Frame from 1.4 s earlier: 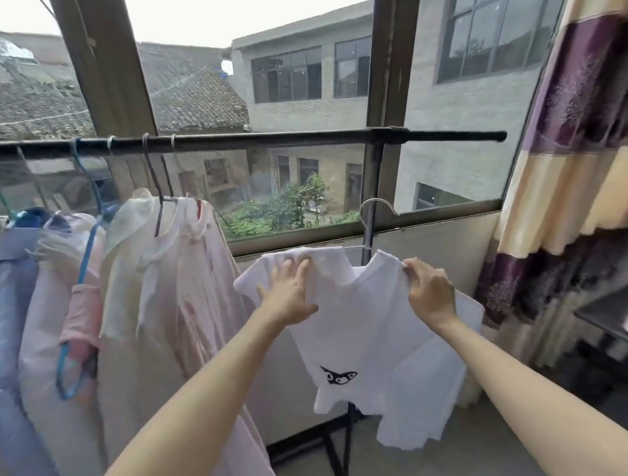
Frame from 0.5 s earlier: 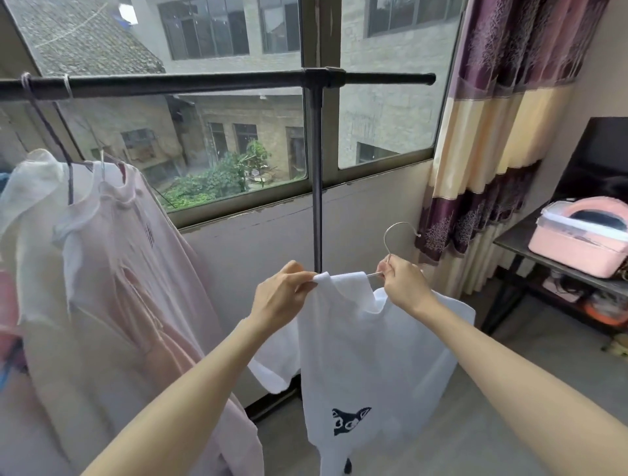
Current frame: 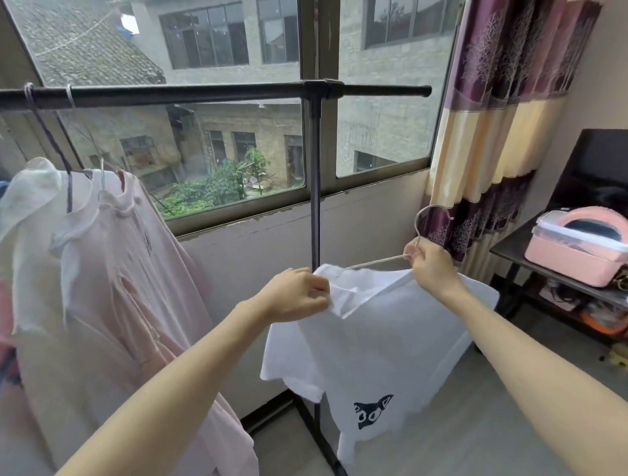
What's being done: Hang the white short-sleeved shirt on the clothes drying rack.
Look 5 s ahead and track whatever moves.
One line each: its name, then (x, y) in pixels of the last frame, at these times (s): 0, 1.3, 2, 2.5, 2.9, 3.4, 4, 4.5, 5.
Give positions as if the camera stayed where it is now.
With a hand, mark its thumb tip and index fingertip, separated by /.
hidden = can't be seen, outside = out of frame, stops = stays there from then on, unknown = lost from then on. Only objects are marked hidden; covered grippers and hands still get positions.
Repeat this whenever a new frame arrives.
white T-shirt with black cat print: (378, 348) (382, 364) (405, 374) (367, 385) (360, 397) (346, 376) (312, 357) (313, 327) (316, 340)
thin white wire hanger: (412, 255) (401, 274) (407, 277) (417, 288) (392, 285) (377, 296) (330, 247) (321, 216) (322, 210)
left hand: (323, 297)/(324, 303) (344, 289)/(344, 291) (285, 278)/(291, 280) (268, 258)/(274, 271) (298, 258)/(293, 272) (310, 288)/(315, 300) (271, 259)/(279, 269) (259, 224)/(267, 232) (264, 229)/(272, 236)
right hand: (409, 247)/(403, 257) (398, 266)/(392, 282) (403, 267)/(401, 281) (413, 279)/(411, 297) (384, 272)/(386, 292) (386, 322)/(395, 323) (380, 337)/(359, 319) (431, 270)/(421, 260) (446, 293)/(449, 286)

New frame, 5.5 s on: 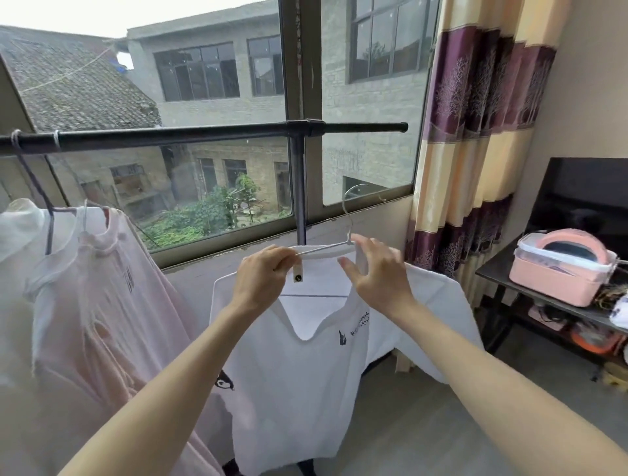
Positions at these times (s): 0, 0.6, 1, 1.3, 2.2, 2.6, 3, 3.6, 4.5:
white T-shirt with black cat print: (309, 363) (350, 374) (355, 375) (363, 381) (352, 388) (341, 398) (333, 402) (309, 374) (325, 378)
thin white wire hanger: (348, 243) (395, 249) (398, 255) (383, 267) (385, 275) (393, 265) (381, 261) (321, 240) (361, 255)
left hand: (294, 256)/(298, 258) (274, 277)/(270, 275) (263, 268)/(264, 264) (279, 268)/(283, 265) (286, 267)/(295, 261) (292, 290)/(294, 267) (307, 278)/(287, 288) (256, 265)/(247, 280) (293, 265)/(288, 267)
right hand: (342, 253)/(349, 239) (387, 246)/(381, 255) (393, 252)/(389, 265) (377, 264)/(378, 278) (379, 272)/(378, 283) (383, 260)/(380, 272) (377, 252)/(368, 255) (438, 289)/(434, 288) (353, 255)/(353, 250)

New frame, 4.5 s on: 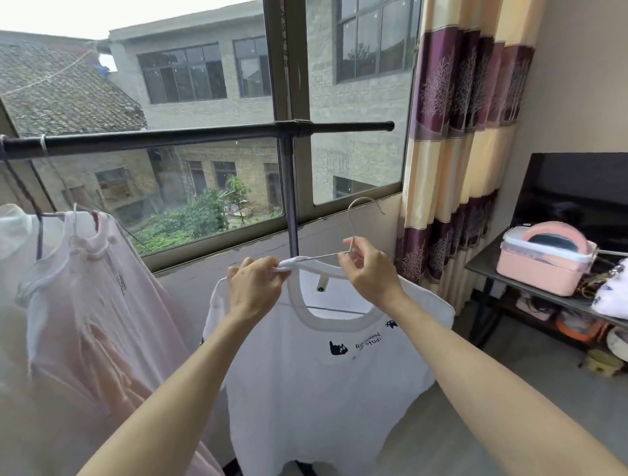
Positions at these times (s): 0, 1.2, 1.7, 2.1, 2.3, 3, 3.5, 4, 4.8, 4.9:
white T-shirt with black cat print: (319, 373) (371, 381) (354, 393) (332, 378) (322, 371) (317, 370) (344, 387) (327, 392) (245, 330) (242, 316)
thin white wire hanger: (350, 251) (403, 253) (381, 251) (332, 233) (310, 223) (342, 247) (387, 252) (330, 256) (171, 192) (164, 183)
left hand: (285, 263)/(279, 266) (317, 276)/(314, 278) (322, 266)/(323, 263) (272, 250)/(277, 252) (251, 243)/(255, 243) (285, 262)/(282, 253) (237, 301)/(235, 276) (306, 296)/(307, 305) (230, 202)/(237, 219) (216, 183)/(220, 207)
right hand: (343, 252)/(342, 247) (399, 242)/(395, 257) (374, 237)/(372, 254) (436, 276)/(439, 250) (444, 292)/(441, 287) (338, 228)/(333, 243) (383, 236)/(378, 253) (317, 242)/(312, 248) (228, 213)/(238, 219) (221, 198)/(228, 200)

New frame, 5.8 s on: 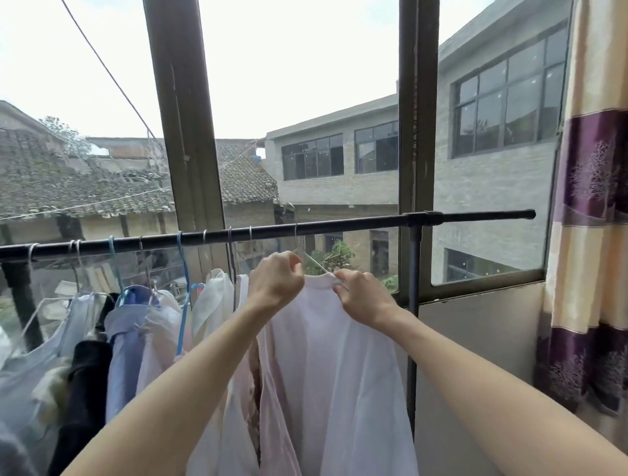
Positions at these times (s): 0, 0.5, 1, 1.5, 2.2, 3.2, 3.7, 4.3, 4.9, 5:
white T-shirt with black cat print: (343, 383) (330, 410) outside stops
thin white wire hanger: (302, 254) (293, 271) stops
grey T-shirt on hanger: (29, 383) (29, 383) (29, 383) (29, 383) (29, 383) (29, 383) (29, 383) (29, 383) outside outside
left hand: (296, 262)/(300, 260) (261, 303)/(256, 292) (48, 302)/(61, 296) outside outside outside outside outside outside outside
right hand: (335, 284)/(332, 277) (302, 297)/(308, 281) (112, 291)/(107, 283) outside outside outside outside outside/(19, 305) (13, 337)/(35, 305) (13, 337)/(35, 307)

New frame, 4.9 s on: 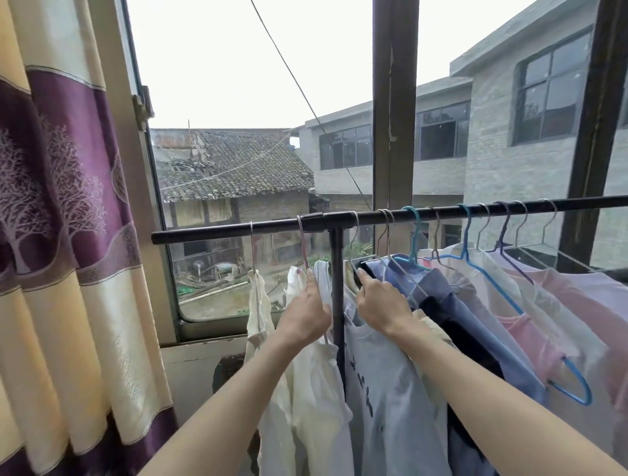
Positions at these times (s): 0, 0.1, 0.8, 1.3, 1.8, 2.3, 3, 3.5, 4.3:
white top on lilac hanger: (319, 393) (320, 394) (338, 378) stops
grey T-shirt on hanger: (388, 393) (385, 394) (398, 385) (397, 393) (386, 407) (380, 406) (363, 351) stops
cream printed T-shirt on hanger: (432, 368) (432, 368) (440, 364) (474, 376) (447, 381) (431, 381) (458, 384) (482, 395) (476, 391)
black collared shirt on hanger: (476, 368) (476, 368) (476, 368) (476, 368) (476, 368) (476, 368) (476, 368) (495, 365) (475, 371)
blue button shirt on teal hanger: (491, 343) (491, 343) (491, 343) (491, 343) (491, 343) (491, 343) (578, 318) outside (555, 360)
left hand: (321, 304)/(309, 268) (322, 305)/(309, 271) (383, 284)/(352, 255) (375, 293)/(356, 259) (366, 294)/(351, 259) (364, 294)/(350, 258) (425, 280)/(396, 254) (423, 286)/(400, 257) (417, 289)/(395, 258)
right hand: (363, 286)/(357, 262) (364, 286)/(358, 264) (434, 276)/(420, 264) (455, 275)/(458, 286) (412, 277)/(398, 269) (412, 279)/(401, 279) (467, 276)/(466, 264) (509, 267)/(494, 268) (458, 275)/(442, 272)

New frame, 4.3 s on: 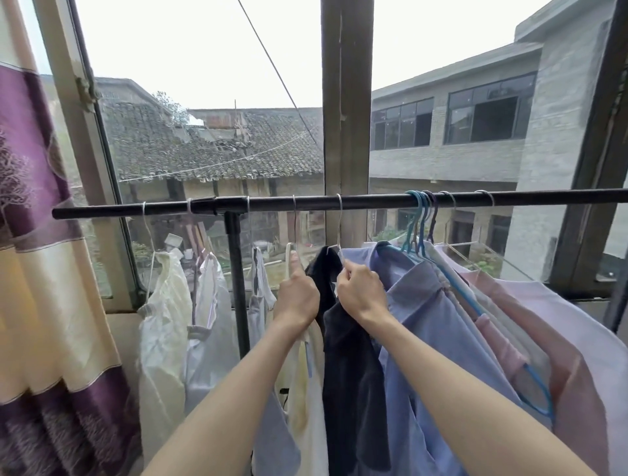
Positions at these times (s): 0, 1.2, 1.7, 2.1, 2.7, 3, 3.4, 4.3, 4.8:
cream printed T-shirt on hanger: (304, 393) (346, 336) stops
black collared shirt on hanger: (353, 373) (397, 377) (425, 386) (412, 394) (388, 386) (381, 389) (397, 381) stops
blue button shirt on teal hanger: (432, 373) (445, 393) (487, 376) (479, 384) (427, 377) (421, 379) (418, 374) (425, 378) (424, 376)
white ruffled blouse on hanger: hidden (601, 441) (601, 441) (601, 441) (601, 441) (601, 441) (463, 363) (481, 369) (470, 369)
left hand: (301, 281)/(291, 247) (370, 282)/(345, 249) (364, 279)/(351, 247) (359, 281)/(350, 247) (355, 283)/(345, 245) (353, 283)/(344, 245) (385, 250)/(369, 223) (419, 272)/(393, 245) (415, 274)/(392, 248)
right hand: (347, 270)/(341, 266) (416, 275)/(411, 255) (482, 262)/(474, 260) (468, 263)/(474, 282) (402, 264)/(408, 281) (401, 265)/(407, 280) (461, 258)/(458, 249) (484, 258)/(475, 266) (460, 261)/(451, 257)

